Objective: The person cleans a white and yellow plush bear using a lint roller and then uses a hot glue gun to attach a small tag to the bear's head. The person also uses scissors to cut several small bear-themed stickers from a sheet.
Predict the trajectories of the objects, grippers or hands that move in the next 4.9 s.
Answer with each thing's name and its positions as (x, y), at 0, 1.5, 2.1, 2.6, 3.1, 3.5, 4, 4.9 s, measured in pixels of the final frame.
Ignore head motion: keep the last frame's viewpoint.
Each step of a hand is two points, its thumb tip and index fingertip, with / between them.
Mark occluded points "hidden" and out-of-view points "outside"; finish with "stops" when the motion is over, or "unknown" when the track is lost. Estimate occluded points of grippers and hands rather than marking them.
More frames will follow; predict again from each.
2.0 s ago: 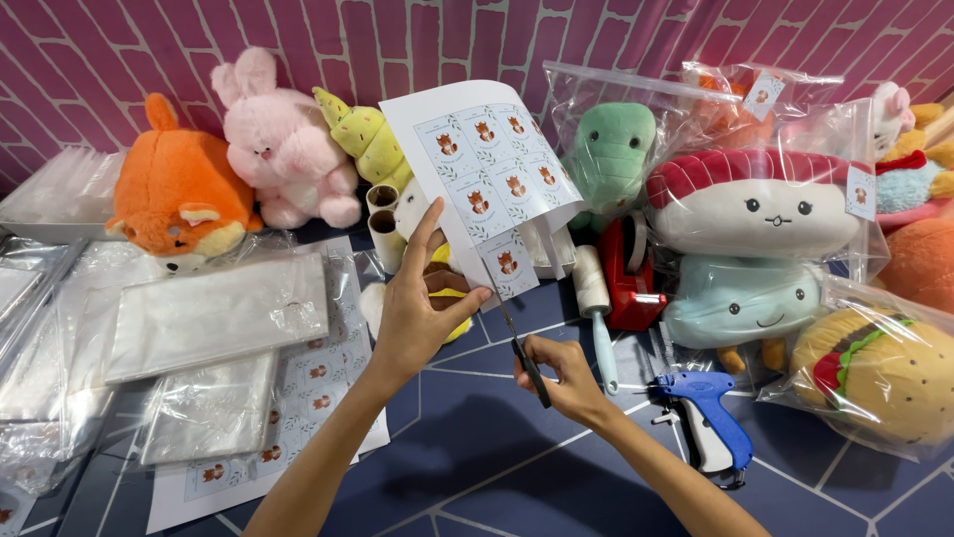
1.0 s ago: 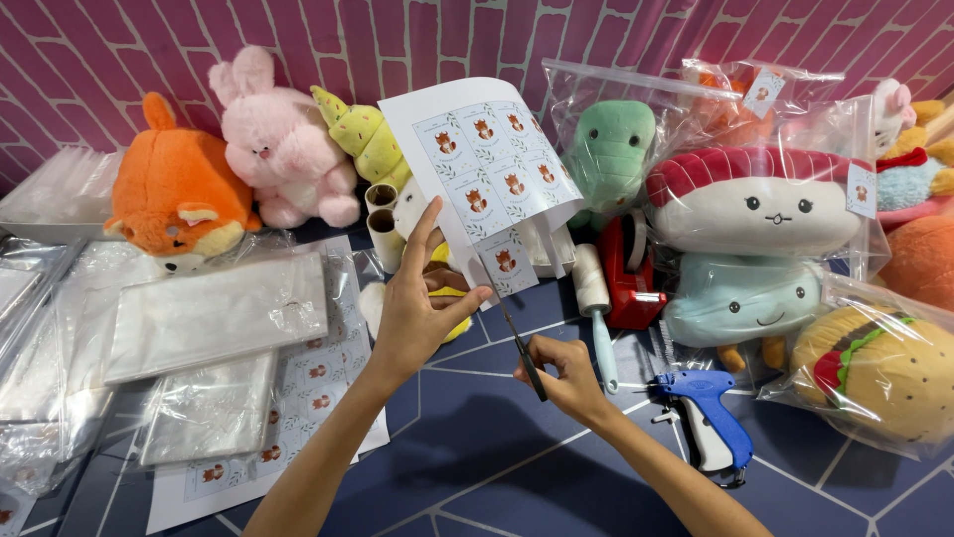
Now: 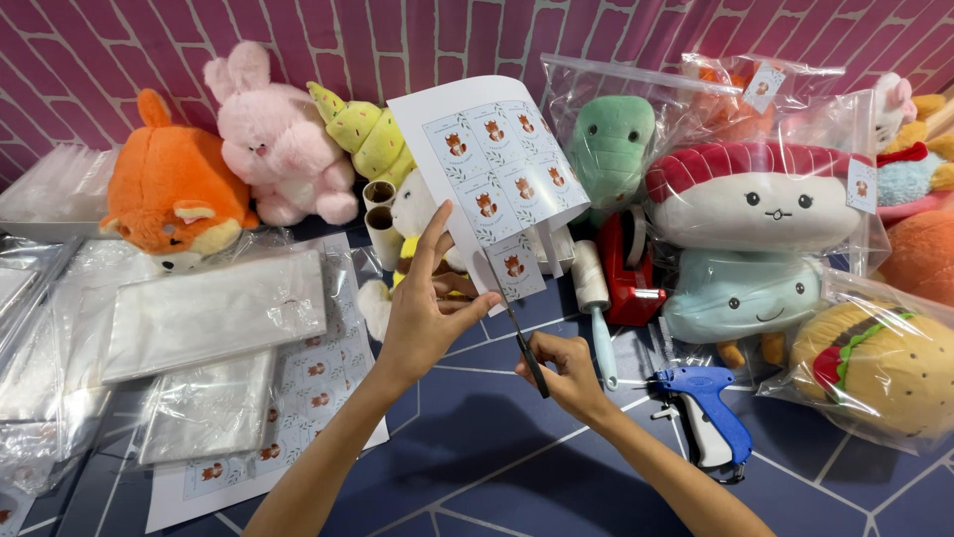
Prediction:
bear sticker sheet: (490, 163) (497, 165) (509, 170) (445, 182) (413, 212) (305, 198) (245, 202) (308, 163)
black-handled scissors: (520, 337) (524, 335) (550, 349) (662, 387) (652, 388) (651, 390) (642, 388) (649, 395)
small bear tag: (514, 267) hidden (492, 338) stops
left hand: (491, 299)/(440, 209) (498, 301)/(451, 207) (494, 296)/(450, 209) (392, 249)/(386, 236) (352, 276)/(339, 231) (231, 300)/(207, 258) (192, 297)/(169, 268) (273, 230)/(221, 207)
right hand: (507, 361)/(526, 376) (511, 355)/(528, 372) (554, 386)/(541, 373) (668, 410)/(694, 445) (662, 418)/(671, 410) (658, 415)/(673, 418) (637, 398)/(638, 390) (606, 372)/(601, 364)

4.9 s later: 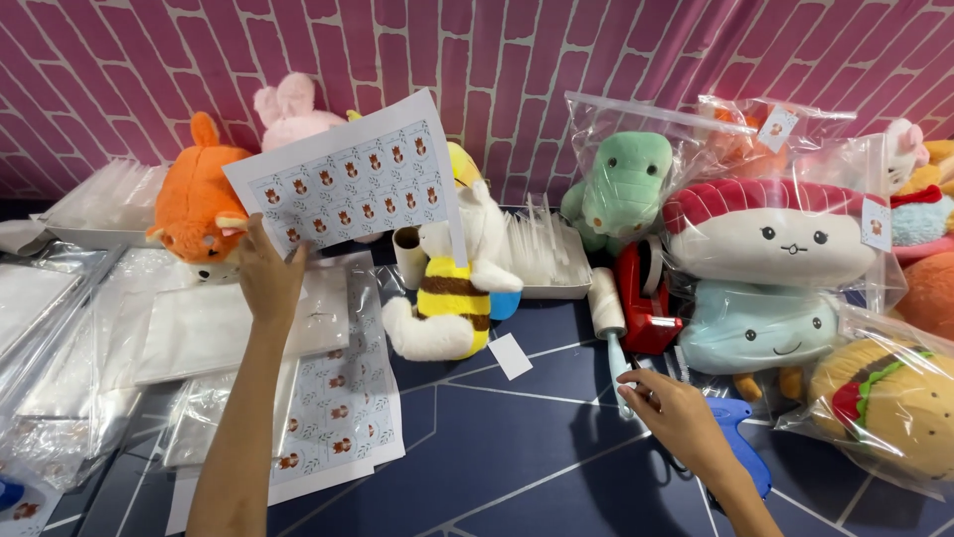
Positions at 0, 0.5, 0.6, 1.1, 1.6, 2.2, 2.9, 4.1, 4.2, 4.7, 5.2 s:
small bear tag: (510, 355) (505, 351) (506, 350) (538, 365) (532, 357) (527, 359) (513, 340) (514, 273) (518, 276) (529, 288) (530, 289)
blue tagging gun: (732, 425) (732, 425) (732, 425) (732, 425) (732, 425) (731, 430) (760, 424) (607, 304) (607, 301) (614, 306) (611, 309)
left hand: (307, 243)/(263, 219) (308, 247)/(270, 241) (314, 246)/(282, 240) (450, 316)/(444, 293) (542, 354)/(531, 371) (532, 356)/(523, 348) (519, 333)/(518, 329) (517, 246)/(506, 239) (522, 254)/(511, 243) (529, 267)/(516, 252) (531, 272)/(516, 258)
right hand: (623, 393)/(617, 385) (505, 368)/(520, 334) (497, 372)/(513, 332) (525, 374)/(545, 348) (547, 379)/(546, 383) (743, 432)/(753, 430) (741, 447)/(757, 426) (563, 314)/(555, 313) stops

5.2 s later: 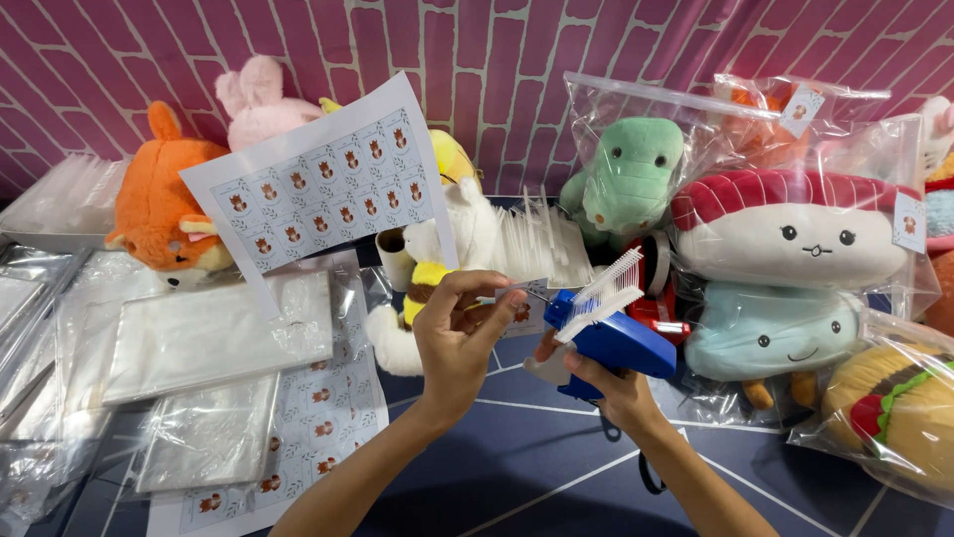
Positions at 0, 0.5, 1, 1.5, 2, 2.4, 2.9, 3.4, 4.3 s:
small bear tag: (523, 309) (526, 309) (526, 304) (525, 286) (527, 283) (524, 297) (524, 297) (538, 293) (498, 250)
blue tagging gun: (614, 343) (617, 346) (614, 354) (603, 348) (600, 348) (600, 342) (594, 337) (599, 324) (523, 277)
white and yellow bee bear plush: (437, 272) (437, 272) (437, 272) (437, 272) (437, 272) (437, 272) (437, 272) (437, 272) (449, 292)
left hand: (522, 300)/(505, 285) (525, 302)/(508, 288) (527, 301)/(508, 291) (524, 293)/(525, 293) (530, 296)/(536, 292) (527, 292)/(524, 289) (523, 292)/(519, 286) (533, 291)/(534, 278) (440, 277)/(439, 271)
right hand: (566, 352)/(552, 344) (567, 356)/(551, 347) (548, 354)/(541, 356) (538, 346)/(540, 354) (535, 342)/(532, 349) (538, 341)/(533, 346) (539, 339)/(534, 345) (547, 325)/(543, 331) (499, 294)/(510, 277)

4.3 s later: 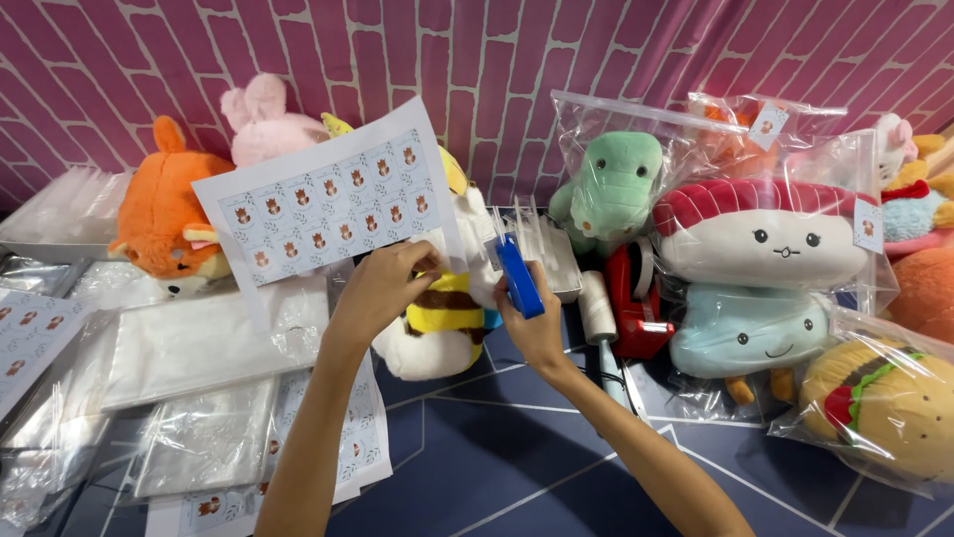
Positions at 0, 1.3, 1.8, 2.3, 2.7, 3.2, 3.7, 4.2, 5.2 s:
small bear tag: (493, 254) hidden hidden hidden hidden hidden hidden hidden (600, 272)
blue tagging gun: (517, 277) (633, 318) (639, 318) (654, 372) (639, 273) (625, 263) (666, 270) (643, 300) (636, 295)
white and yellow bee bear plush: (444, 298) (550, 331) (574, 343) (553, 346) (543, 352) (540, 364) (537, 339) (542, 343) (545, 341)
left hand: (439, 279)/(438, 273) (558, 312)/(498, 262) (573, 323)/(540, 303) (568, 352)/(508, 296) (551, 335)/(500, 283) (577, 265)/(556, 247) (568, 242)/(566, 246) (574, 239)/(574, 243) (581, 238)/(575, 243)
right hand: (494, 296)/(505, 279) (598, 330)/(605, 325) (590, 320)/(621, 308) (587, 362)/(613, 349) (583, 272)/(592, 258) (573, 259)/(575, 259) (615, 260)/(601, 263) (596, 300)/(586, 313) (589, 294)/(595, 313)

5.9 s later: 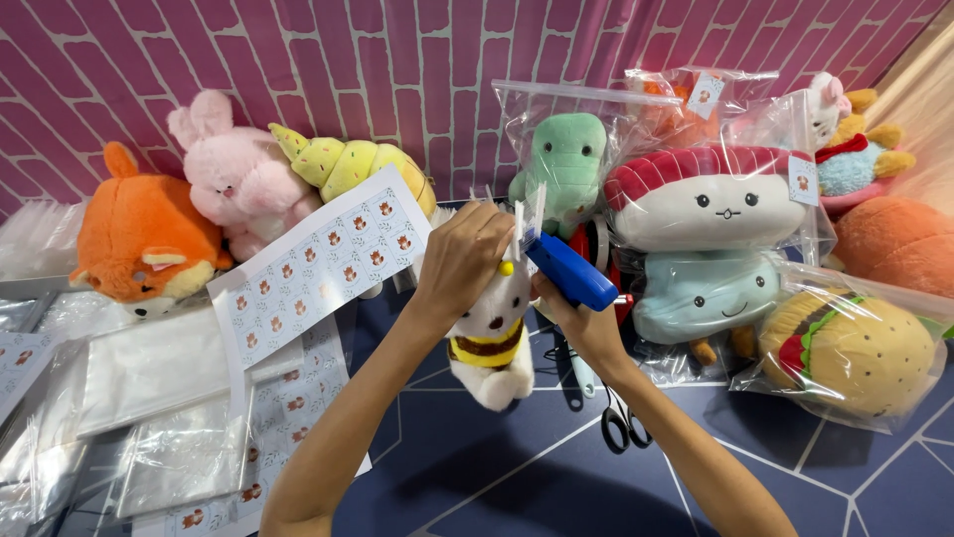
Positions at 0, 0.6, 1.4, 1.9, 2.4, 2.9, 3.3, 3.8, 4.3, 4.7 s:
blue tagging gun: (569, 272) (562, 276) (568, 274) (560, 280) (554, 287) (568, 292) (568, 294) (566, 284) (562, 275) (562, 268)
left hand: (513, 225)/(510, 227) (504, 227)/(500, 234) (506, 229)/(504, 229) (507, 239)/(510, 228) (503, 242)/(505, 241) (517, 248)/(522, 242) (515, 248)/(528, 243) (510, 241)/(524, 236) (507, 240)/(516, 231) (506, 229)/(511, 226)
right hand: (525, 272)/(532, 301) (523, 275)/(524, 299) (532, 275)/(530, 286) (530, 275)/(535, 294) (524, 285)/(533, 304) (536, 280)/(540, 299) (539, 281)/(543, 295) (533, 272)/(540, 290) (533, 265)/(539, 284) (526, 269)/(527, 278)

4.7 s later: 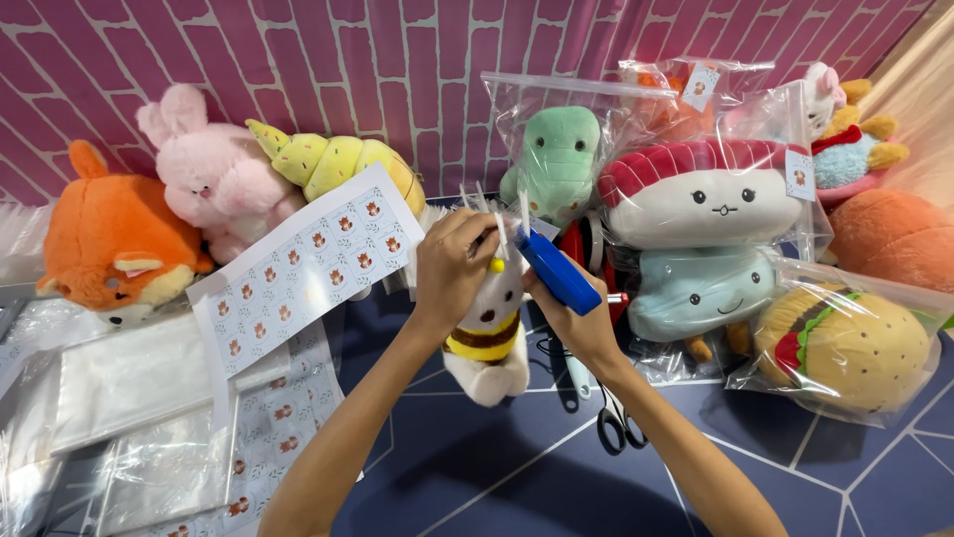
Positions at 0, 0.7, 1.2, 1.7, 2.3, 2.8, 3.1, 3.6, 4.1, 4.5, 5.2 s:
small bear tag: (544, 230) (553, 238) (554, 239) hidden hidden (525, 280) (523, 276) (475, 238) (510, 258) (547, 284) (502, 333)
blue tagging gun: (559, 272) (568, 272) (568, 274) (591, 290) (596, 282) (589, 286) (581, 290) (587, 296) (606, 281) (615, 269) (673, 377)
white and yellow bee bear plush: (486, 318) (490, 321) (491, 326) (487, 321) (477, 316) (458, 304) stops
left hand: (500, 230)/(505, 227) (508, 234)/(500, 237) (510, 235)/(498, 235) (477, 222)/(469, 226) (480, 196)/(479, 206) (537, 287)/(527, 268) (531, 272)/(523, 267) (465, 229)/(456, 244) (500, 245)/(495, 238) (540, 270)/(541, 257) (490, 314)/(503, 300)
right hand: (521, 273)/(523, 282) (528, 276)/(549, 318) (538, 282)/(558, 329) (549, 298)/(548, 333) (570, 282)/(552, 292) (570, 288)/(543, 299) (559, 296)/(536, 306) (561, 298)/(544, 309) (565, 280)/(554, 277) (558, 275)/(568, 266) (636, 370)/(671, 353)

